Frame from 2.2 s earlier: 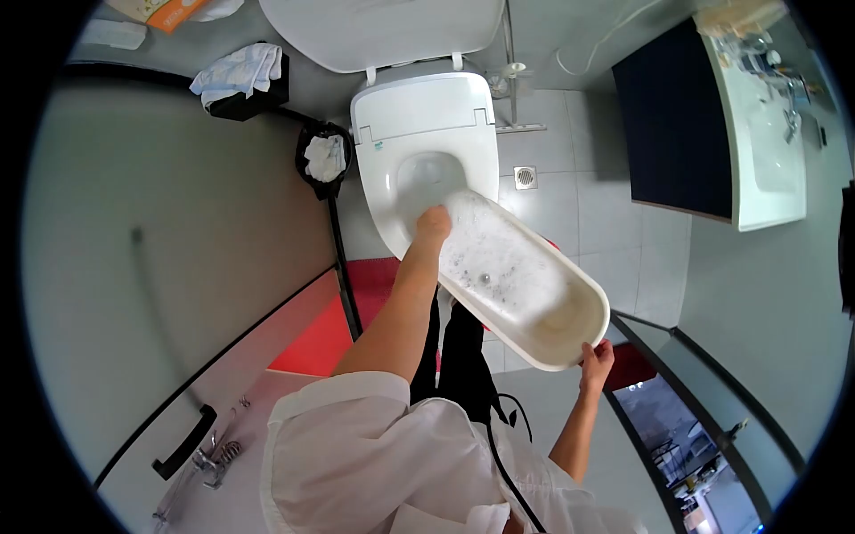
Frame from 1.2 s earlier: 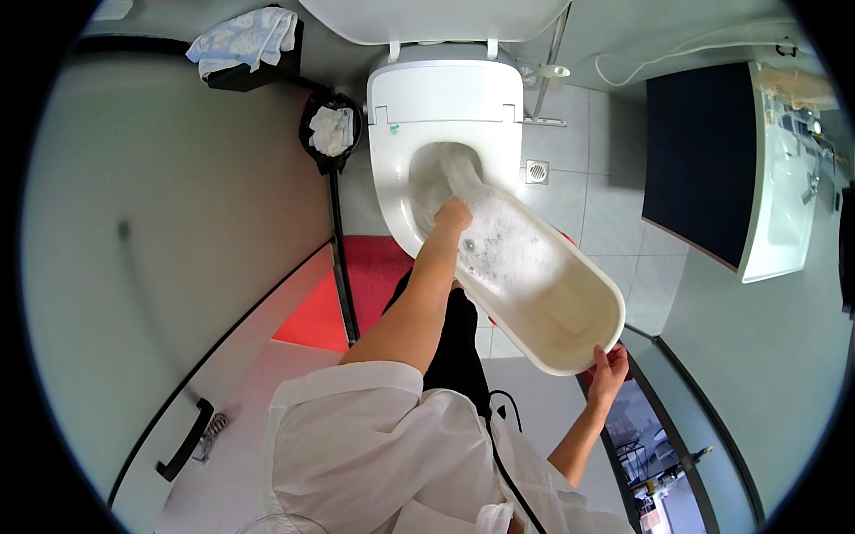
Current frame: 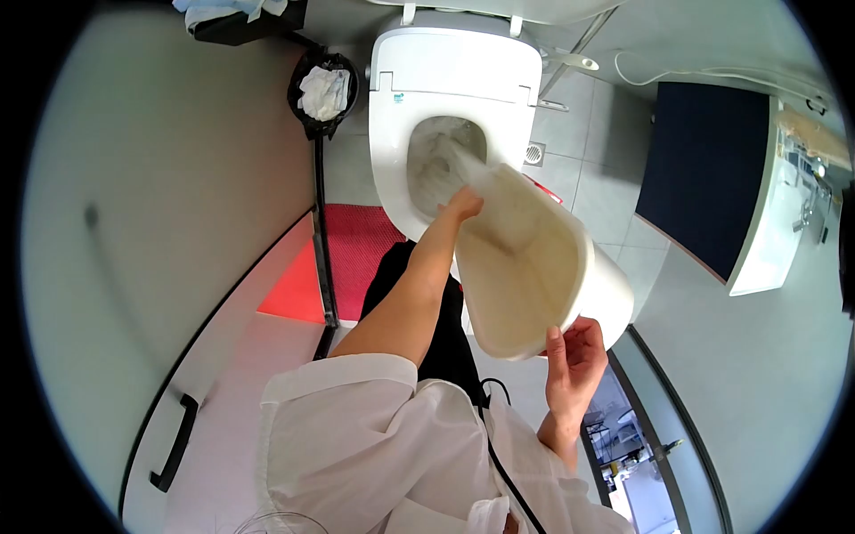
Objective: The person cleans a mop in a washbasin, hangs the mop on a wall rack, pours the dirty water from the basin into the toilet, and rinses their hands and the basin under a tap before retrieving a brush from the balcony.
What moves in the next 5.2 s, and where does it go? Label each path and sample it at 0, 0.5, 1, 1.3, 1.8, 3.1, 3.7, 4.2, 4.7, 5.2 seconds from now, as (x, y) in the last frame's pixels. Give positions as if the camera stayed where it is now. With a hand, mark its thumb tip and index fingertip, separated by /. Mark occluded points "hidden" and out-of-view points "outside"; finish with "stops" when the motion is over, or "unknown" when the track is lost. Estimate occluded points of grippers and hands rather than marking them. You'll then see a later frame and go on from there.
white oblong plastic basin: (534, 264) (498, 266) (483, 276) (525, 288) (488, 364) (245, 414) (185, 392) (160, 334) (157, 316) (198, 299)
left hand: (474, 204)/(475, 196) (468, 204)/(473, 188) (460, 201)/(465, 176) (461, 217)/(454, 186) (377, 326)/(375, 306) (229, 434)/(226, 434) (192, 403)/(182, 408) (183, 381)/(178, 386) (176, 359)/(174, 362) (196, 344)/(191, 348)
right hand: (554, 330)/(561, 326) (413, 338)/(429, 335) (386, 369)/(398, 366) (541, 410)/(552, 415) (600, 424)/(599, 420) (284, 392)/(286, 384) (204, 378)/(209, 373) (170, 340)/(175, 330) (165, 321)/(170, 321) (206, 298)/(210, 295)

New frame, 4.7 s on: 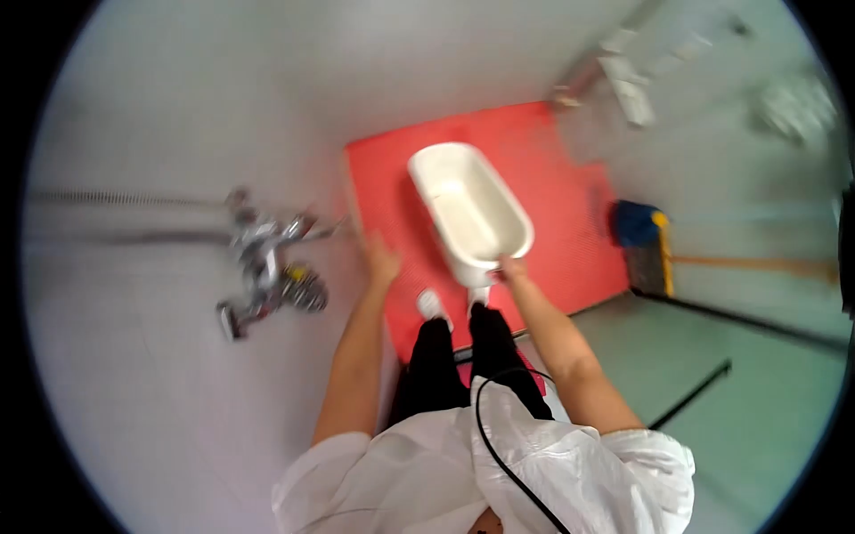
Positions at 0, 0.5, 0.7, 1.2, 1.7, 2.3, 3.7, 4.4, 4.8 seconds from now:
white oblong plastic basin: (470, 211) (418, 218) (402, 216) (381, 210) (380, 212) (381, 212) (393, 230) (389, 228) (382, 230)
left hand: (398, 249)/(375, 230) (370, 236)/(352, 221) (358, 215)/(347, 203) (346, 206)/(343, 210) (345, 209)/(341, 212) (351, 215)/(359, 208) (360, 219)/(350, 208) (359, 221)/(351, 214) (361, 229)/(354, 217)
right hand: (497, 256)/(495, 264) (447, 253)/(450, 256) (429, 252)/(432, 255) (378, 235)/(377, 238) (361, 216)/(357, 222) (355, 217)/(354, 217) (411, 225)/(413, 223) (409, 219)/(409, 214) (396, 217)/(396, 202)

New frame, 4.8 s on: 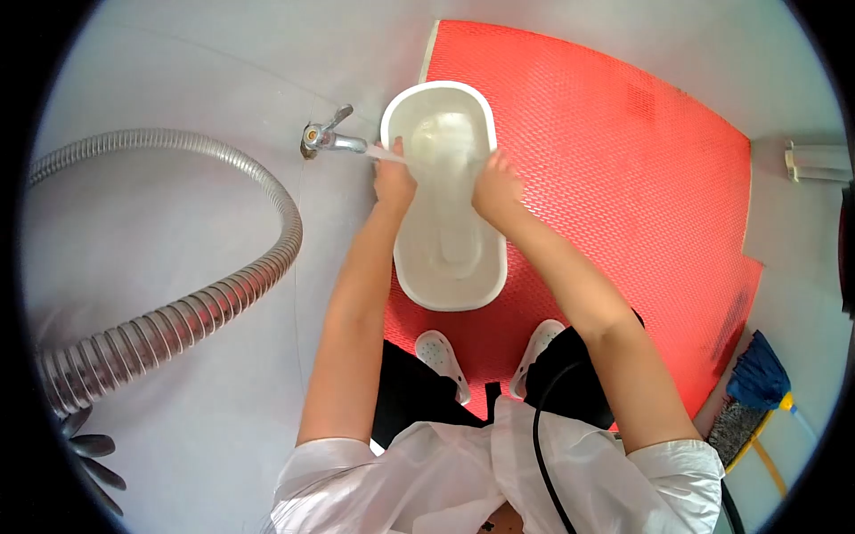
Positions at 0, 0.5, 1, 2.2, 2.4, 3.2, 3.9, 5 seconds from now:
white oblong plastic basin: (445, 196) (446, 198) (478, 181) (469, 178) (461, 175) stops
left hand: (401, 171)/(397, 140) (397, 208)/(380, 160) (417, 184)/(399, 152) (424, 178)/(409, 175) (417, 177)/(404, 171) (399, 133)/(423, 135) (391, 148)/(404, 150) unknown
right hand: (486, 186)/(503, 153) (489, 133)/(494, 92) (524, 112)/(528, 77) (521, 146)/(539, 111) (470, 173)/(461, 147) (408, 139)/(402, 146) (353, 150)/(350, 107) unknown

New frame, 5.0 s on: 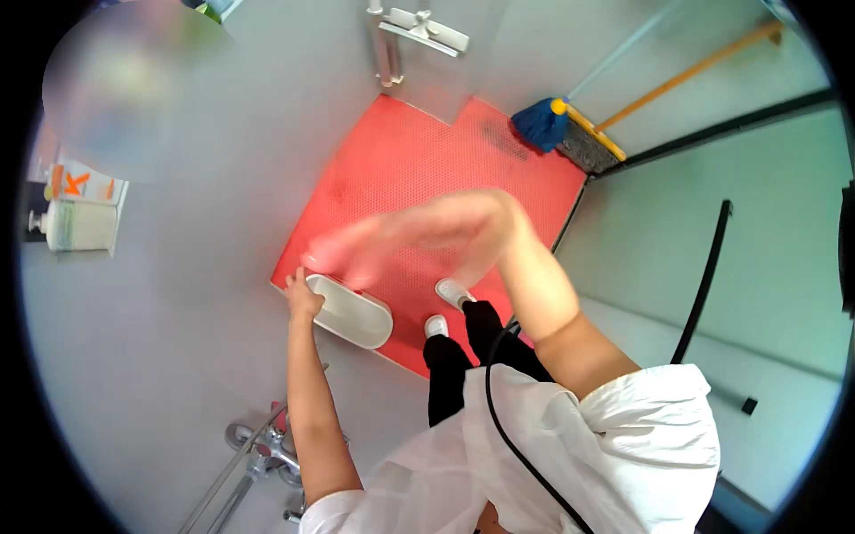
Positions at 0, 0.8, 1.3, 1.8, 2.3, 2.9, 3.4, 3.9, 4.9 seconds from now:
dark-framed frosted glass door: hidden (713, 468) (713, 468) (713, 468) (745, 481) (741, 455) (741, 455) (741, 455) hidden
left hand: (313, 299)/(303, 262) (466, 321)/(472, 294) (664, 364)/(675, 342) (662, 346)/(668, 336) (722, 436)/(728, 436) (728, 423)/(730, 418) (704, 454)/(703, 451) (689, 482)/(688, 478) (675, 499)/(673, 498)
right hand: (385, 250)/(335, 233) (606, 412)/(605, 409) (615, 451)/(609, 452) (707, 469)/(710, 468) (742, 473)/(744, 475) (695, 469)/(691, 467) (643, 493)/(642, 492) (645, 515)/(643, 512) (635, 530)/(631, 528)

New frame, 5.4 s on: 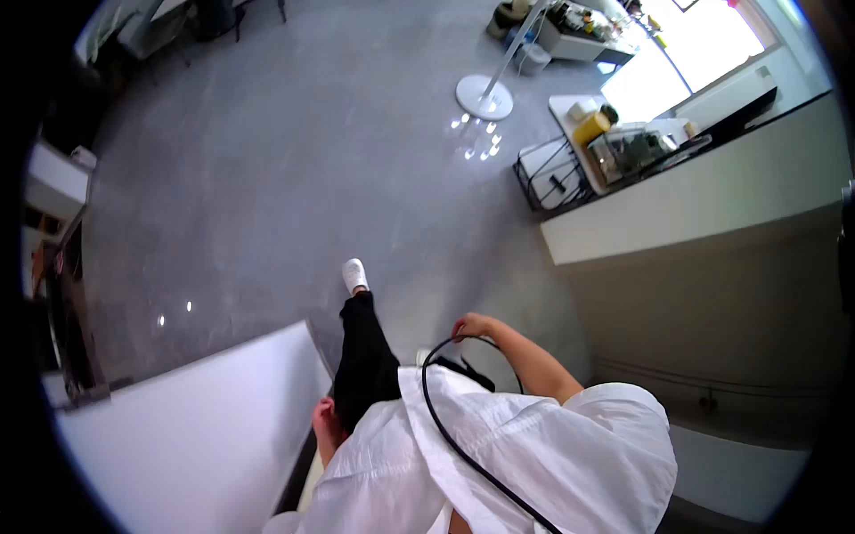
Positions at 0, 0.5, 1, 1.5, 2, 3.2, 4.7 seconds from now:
left hand: (330, 406)/(331, 402) (313, 175)/(315, 178) (342, 28)/(342, 29) outside outside outside (679, 25)/(682, 26)
right hand: (455, 344)/(456, 337) (438, 193)/(436, 200) (428, 23)/(426, 27) (443, 40)/(443, 41) outside outside (686, 36)/(690, 41)

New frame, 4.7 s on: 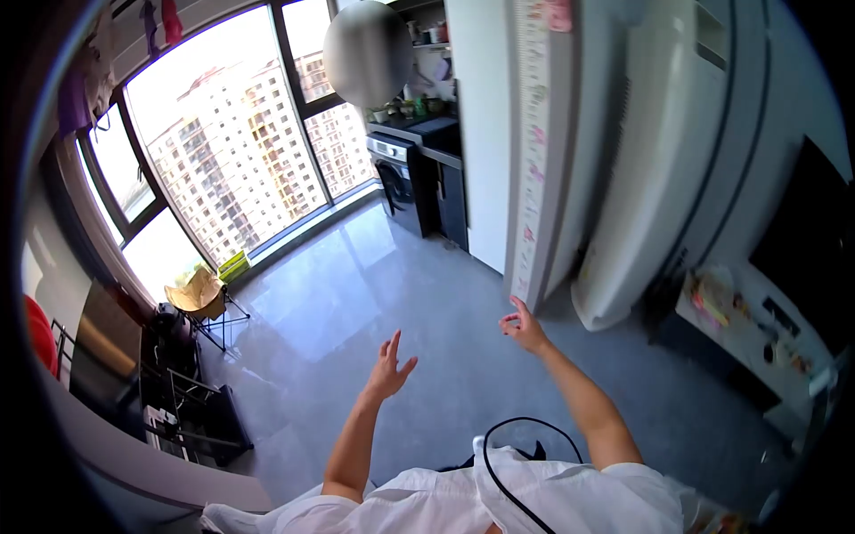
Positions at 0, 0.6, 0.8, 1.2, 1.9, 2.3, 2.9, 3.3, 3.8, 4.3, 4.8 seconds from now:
pink scrub brush: hidden hidden hidden (465, 58) (465, 58) (468, 60) (428, 93) (424, 137) (419, 209) (418, 411) outside
left hand: (413, 361)/(395, 331) (338, 245)/(328, 234) (367, 177)/(362, 168) (372, 154)/(368, 148) (398, 108)/(400, 103) (391, 111)/(391, 106) (417, 102)/(417, 102) (419, 135)/(425, 134) (405, 206)/(409, 215) (403, 364)/(405, 389) outside
right hand: (499, 324)/(509, 300) (411, 193)/(414, 190) (420, 150)/(423, 148) (413, 92)/(414, 91) (461, 59)/(463, 60) (469, 54)/(472, 56) (431, 91)/(430, 94) (422, 139)/(428, 142) (404, 201)/(413, 204) (400, 367)/(413, 374) outside

